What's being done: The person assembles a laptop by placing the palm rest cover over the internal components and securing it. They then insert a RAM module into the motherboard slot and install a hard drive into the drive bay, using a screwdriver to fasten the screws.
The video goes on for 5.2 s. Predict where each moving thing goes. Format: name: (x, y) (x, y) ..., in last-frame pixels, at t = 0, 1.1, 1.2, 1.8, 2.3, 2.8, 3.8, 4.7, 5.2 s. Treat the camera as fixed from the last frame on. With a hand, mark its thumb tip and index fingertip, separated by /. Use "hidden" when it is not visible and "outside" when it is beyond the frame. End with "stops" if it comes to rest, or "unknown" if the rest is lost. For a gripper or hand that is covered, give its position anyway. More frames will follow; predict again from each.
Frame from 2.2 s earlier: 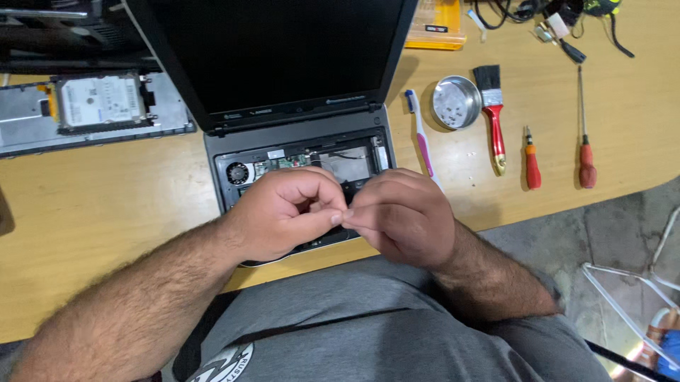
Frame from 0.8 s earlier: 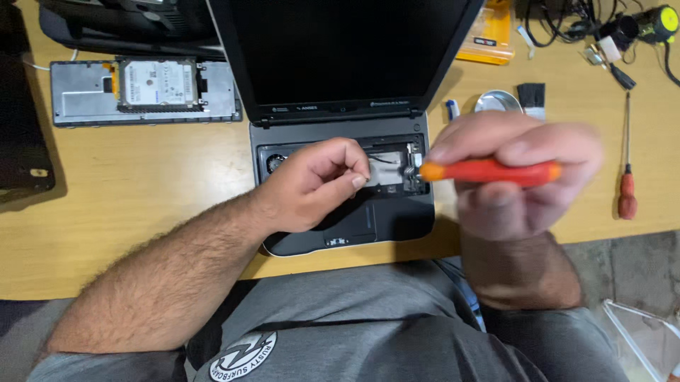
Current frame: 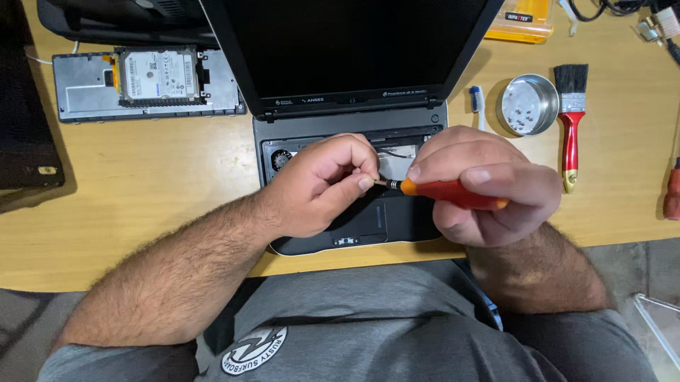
small orange-red screwdriver: (446, 191) (425, 182) (423, 182) (379, 175) (364, 180) (356, 181) (352, 187) stops
left hand: (370, 175)/(371, 180) (349, 144)/(362, 148) (339, 148)/(353, 148) (351, 172)/(352, 174) (344, 171)/(348, 178) (347, 173)/(351, 177) (342, 176)/(354, 177) (339, 175)/(344, 184) (339, 177)/(347, 180)
right hand: (445, 216)/(476, 181) (437, 186)/(478, 175) (444, 180)/(487, 174) (389, 179)/(391, 166) (376, 181)/(371, 168) (370, 183)/(365, 170) (361, 205)/(374, 187) (384, 192)/(370, 180) (359, 203)/(366, 186)

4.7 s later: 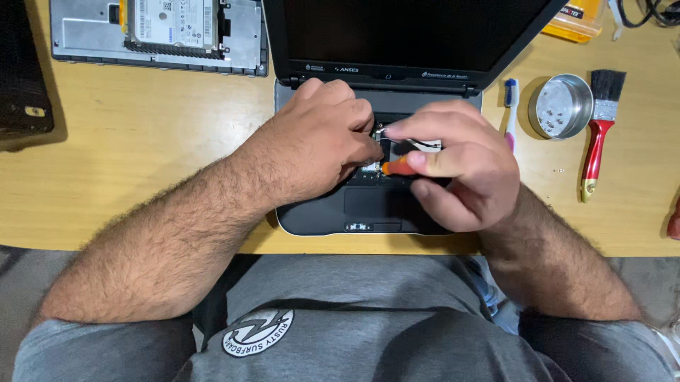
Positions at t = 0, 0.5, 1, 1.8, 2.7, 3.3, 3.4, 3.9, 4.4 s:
small orange-red screwdriver: (398, 167) (395, 168) (397, 168) (398, 169) (381, 166) (385, 170) stops
right hand: (418, 179)/(409, 164) (389, 188)/(405, 170) (385, 192)/(412, 172) (385, 192)/(418, 173) (392, 177)/(388, 162) (395, 177)/(398, 171) stops

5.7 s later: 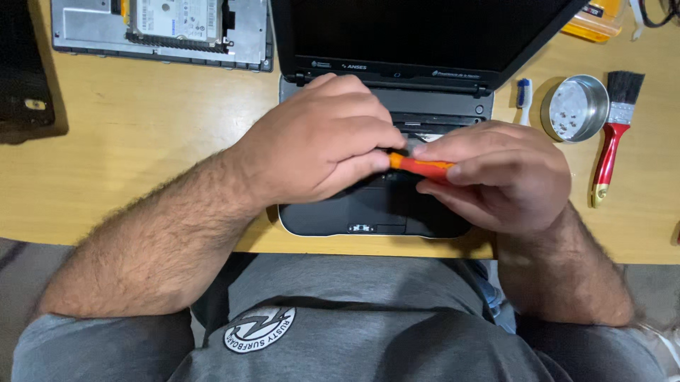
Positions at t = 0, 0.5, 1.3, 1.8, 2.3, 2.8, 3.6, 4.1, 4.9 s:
small orange-red screwdriver: (418, 167) (364, 214) (350, 206) (350, 206) (350, 206) (350, 207) (359, 214) (350, 206) (346, 202)
thin gray antenna wire: (407, 147) (407, 147) (399, 142) (394, 134) (392, 132) (392, 133) (391, 133) (391, 150) (393, 147)
left hand: (392, 157)/(404, 147) (348, 206)/(341, 203) (330, 206)/(343, 185) (343, 220)/(347, 181) (346, 154)/(362, 158) (342, 155)/(356, 163) (356, 156)/(364, 166) (351, 146)/(362, 144) (322, 144)/(321, 148)
right hand: (418, 193)/(450, 172) (454, 168)/(452, 152) (413, 156)/(415, 161) (397, 155)/(396, 154) (391, 154)/(389, 152) (392, 152)/(396, 153) (398, 152)/(400, 153) (403, 153)/(398, 140) (401, 156)/(398, 142)

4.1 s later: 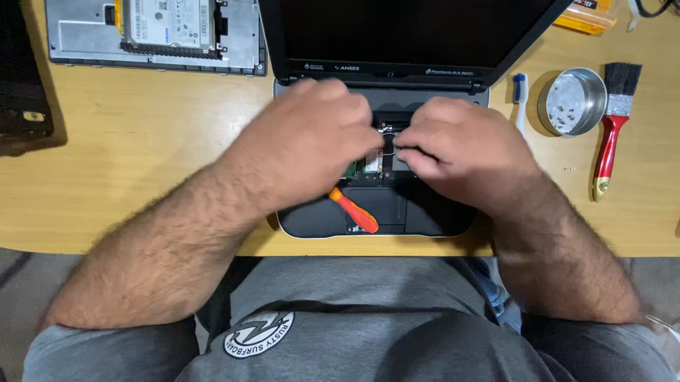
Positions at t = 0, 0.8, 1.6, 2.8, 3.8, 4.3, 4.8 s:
small orange-red screwdriver: (352, 209) (347, 205) (346, 204) (365, 178) (640, 129) (500, 186) (490, 189)
left hand: (350, 150)/(361, 148) (322, 148)/(321, 152) (316, 194)/(324, 179) (335, 167)/(328, 162) outside/(169, 20) (284, 142)/(305, 133) (289, 156)/(302, 158)
right hand: (403, 155)/(398, 142) (402, 158)/(397, 144) (402, 148)/(405, 141) (403, 155)/(400, 129) (594, 150)/(630, 134) (496, 212)/(505, 196) (489, 210)/(495, 194)

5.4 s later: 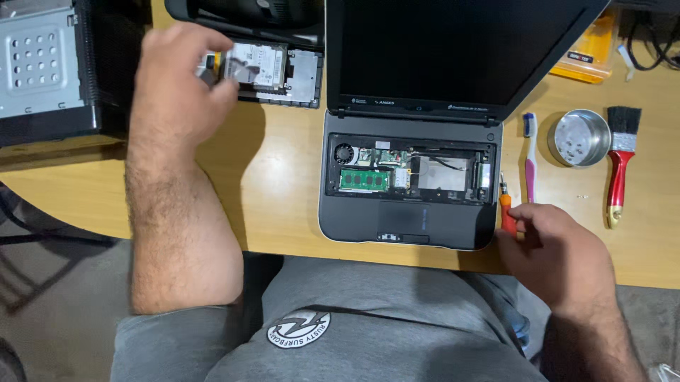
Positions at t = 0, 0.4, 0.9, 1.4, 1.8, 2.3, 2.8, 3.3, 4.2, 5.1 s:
hard drive in caddy: (253, 66) (248, 69) (259, 68) (259, 61) (459, 174) (510, 167) (475, 146) (450, 147) (452, 152) (455, 160)
left hand: (235, 80)/(227, 49) (284, 106)/(253, 56) (289, 94)/(246, 48) (268, 85)/(220, 30) (413, 217)/(393, 139) (485, 238)/(472, 145) (407, 139)/(406, 115) (408, 155)/(403, 144) (399, 157)/(401, 153) (401, 161)/(402, 160)
right hand: (502, 236)/(512, 216) (504, 235)/(517, 214) (506, 234)/(516, 219) (506, 234)/(519, 225) (429, 261)/(464, 215) (472, 202)/(513, 187) (481, 184)/(512, 166) (437, 187)/(468, 147) (439, 192)/(473, 154) (441, 196)/(472, 159)

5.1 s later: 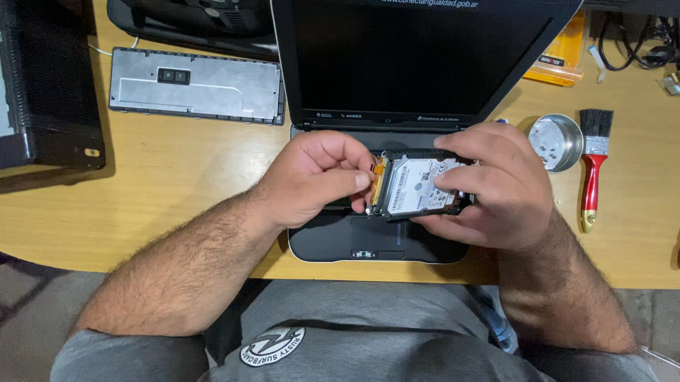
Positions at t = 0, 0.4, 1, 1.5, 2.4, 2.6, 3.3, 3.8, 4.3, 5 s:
hard drive in caddy: (422, 185) (422, 184) (421, 180) (422, 181) (472, 171) (465, 177) (459, 179) (457, 180) (464, 179) (433, 184)
left hand: (370, 179)/(371, 178) (373, 186)/(368, 175) (370, 190)/(371, 172) (374, 176)/(366, 178) (373, 186)/(395, 194) (376, 184)/(389, 193) (371, 207)/(388, 191) (379, 199)/(391, 182) (378, 182)/(396, 193) (370, 183)/(373, 189)
right hand: (414, 214)/(443, 177) (414, 216)/(441, 177) (415, 214)/(446, 172) (414, 214)/(444, 176) (476, 216)/(482, 167) (472, 219)/(473, 173) (470, 219)/(472, 179) (467, 220)/(465, 180) (474, 213)/(477, 182) (441, 219)/(446, 189)

